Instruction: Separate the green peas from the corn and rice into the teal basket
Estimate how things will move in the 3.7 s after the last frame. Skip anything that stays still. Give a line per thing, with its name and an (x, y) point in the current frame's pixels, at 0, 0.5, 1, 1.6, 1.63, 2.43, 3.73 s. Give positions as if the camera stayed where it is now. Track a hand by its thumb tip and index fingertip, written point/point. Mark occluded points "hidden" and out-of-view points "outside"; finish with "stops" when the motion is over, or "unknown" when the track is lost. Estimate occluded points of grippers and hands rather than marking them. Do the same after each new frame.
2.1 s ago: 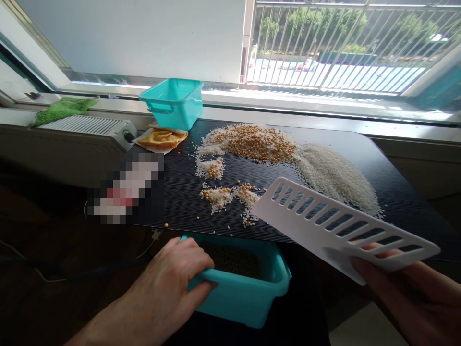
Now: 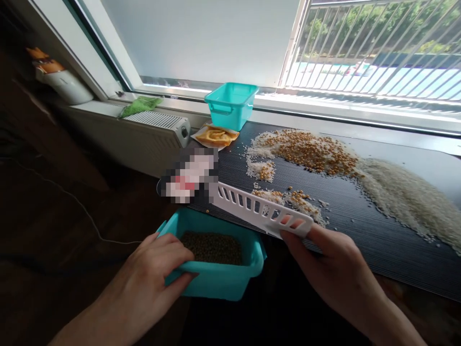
white slotted plastic scraper: (258, 211) (304, 215) (355, 219) (337, 216) (334, 216) hidden (281, 216)
teal basket with green peas: (211, 256) (228, 268) (245, 273) (247, 272) (247, 272) (249, 272) (239, 268)
left hand: (187, 265)/(191, 271) (196, 278)/(202, 287) (213, 281)/(217, 290) (215, 274)/(219, 283) (214, 274)/(219, 283) (217, 273)/(220, 283) (210, 269)/(211, 284)

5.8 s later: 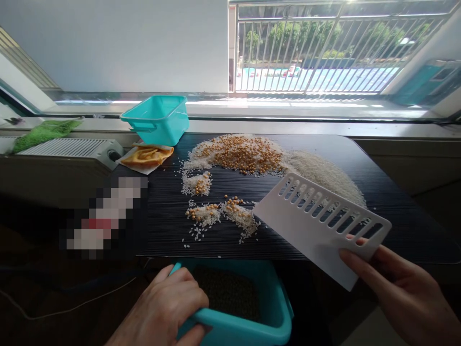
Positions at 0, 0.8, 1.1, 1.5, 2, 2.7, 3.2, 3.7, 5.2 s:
white slotted plastic scraper: (322, 224) (313, 222) (302, 225) (295, 222) (288, 228) (277, 236) (206, 232) (190, 233) (317, 226)
teal basket with green peas: (232, 304) (231, 306) (231, 306) (231, 306) (227, 308) (213, 313) (187, 304) (171, 297) (218, 306)
left hand: (190, 314)/(198, 323) (188, 316)/(196, 325) (188, 315)/(197, 324) (188, 315)/(198, 325) (187, 318)/(195, 328) (171, 322)/(178, 335) (150, 317)/(155, 331) (137, 311)/(140, 322) (185, 310)/(191, 317)
right hand: (338, 249)/(334, 235) (331, 246)/(324, 231) (321, 243)/(314, 231) (314, 243)/(311, 231) unknown

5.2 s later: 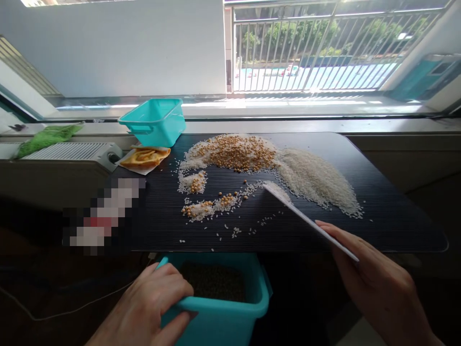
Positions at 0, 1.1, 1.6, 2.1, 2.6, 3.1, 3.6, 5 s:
white slotted plastic scraper: (306, 219) (271, 194) (330, 225) (305, 232) (276, 240) (300, 232) (290, 242) hidden
teal basket with green peas: (214, 298) (229, 298) (231, 299) (231, 303) (210, 299) (210, 299) (209, 298) (214, 299)
left hand: (182, 301)/(187, 308) (190, 303)/(197, 311) (192, 301)/(197, 312) (191, 305)/(193, 316) (176, 307)/(176, 318) (172, 306)/(177, 315) (172, 306)/(178, 314) (177, 304)/(184, 311)
right hand: (332, 248)/(319, 227) (292, 212)/(285, 210) (342, 247)/(341, 234) unknown

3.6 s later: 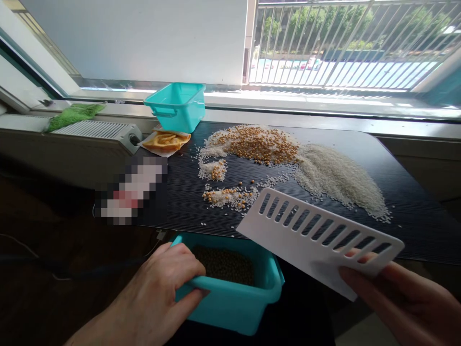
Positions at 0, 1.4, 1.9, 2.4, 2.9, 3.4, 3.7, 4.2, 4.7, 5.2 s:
white slotted plastic scraper: (316, 237) hidden (304, 204) (307, 217) (335, 222) (308, 201) (312, 200) (294, 196) (297, 200) (295, 206)
teal basket with green peas: (227, 281) (232, 282) (232, 283) (233, 284) (226, 279) (235, 282) (239, 280) (237, 274) stops
left hand: (192, 282)/(198, 290) (197, 281)/(204, 289) (200, 278)/(206, 287) (199, 282)/(201, 290) (204, 285)/(207, 295) (210, 290)/(218, 296) (213, 285)/(221, 291) (213, 275)/(222, 284) (207, 274)/(215, 283) (208, 273)/(217, 282)

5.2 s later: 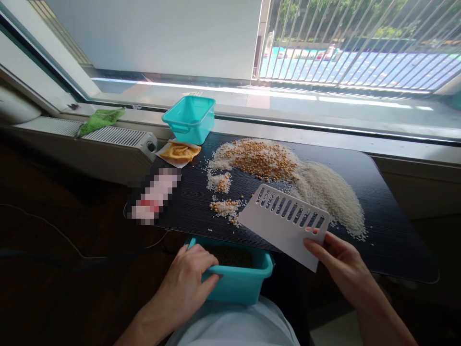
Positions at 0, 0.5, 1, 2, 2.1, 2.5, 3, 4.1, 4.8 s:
white slotted plastic scraper: (284, 222) (280, 221) (275, 222) (292, 198) (286, 198) (273, 208) (275, 210) (270, 218) (263, 230)
teal basket with green peas: (231, 270) (230, 271) (230, 270) (228, 269) (228, 270) (230, 269) (229, 268) (226, 269) (221, 268)
right hand: (305, 236)/(296, 228) (302, 236)/(292, 227) (297, 237)/(288, 227) (302, 216)/(303, 209) (296, 215)/(295, 208) (288, 221)/(283, 214) (290, 225)/(284, 217) (289, 234)/(281, 223) (285, 246)/(276, 236)

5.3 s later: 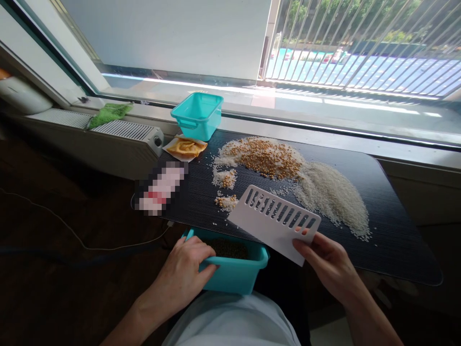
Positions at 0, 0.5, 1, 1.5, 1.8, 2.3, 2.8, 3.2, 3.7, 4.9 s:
white slotted plastic scraper: (274, 221) (293, 219) (293, 215) (291, 214) (284, 223) (281, 220) (280, 215) (276, 216) (278, 224) (286, 211)
right hand: (296, 240)/(288, 229) (310, 238)/(305, 228) (310, 231)/(304, 222) (307, 233)/(300, 222) (304, 241)/(295, 230) (298, 240)/(291, 228) (296, 236)/(290, 225) (292, 234)/(285, 223) (296, 244)/(286, 232) (292, 232)/(292, 223)

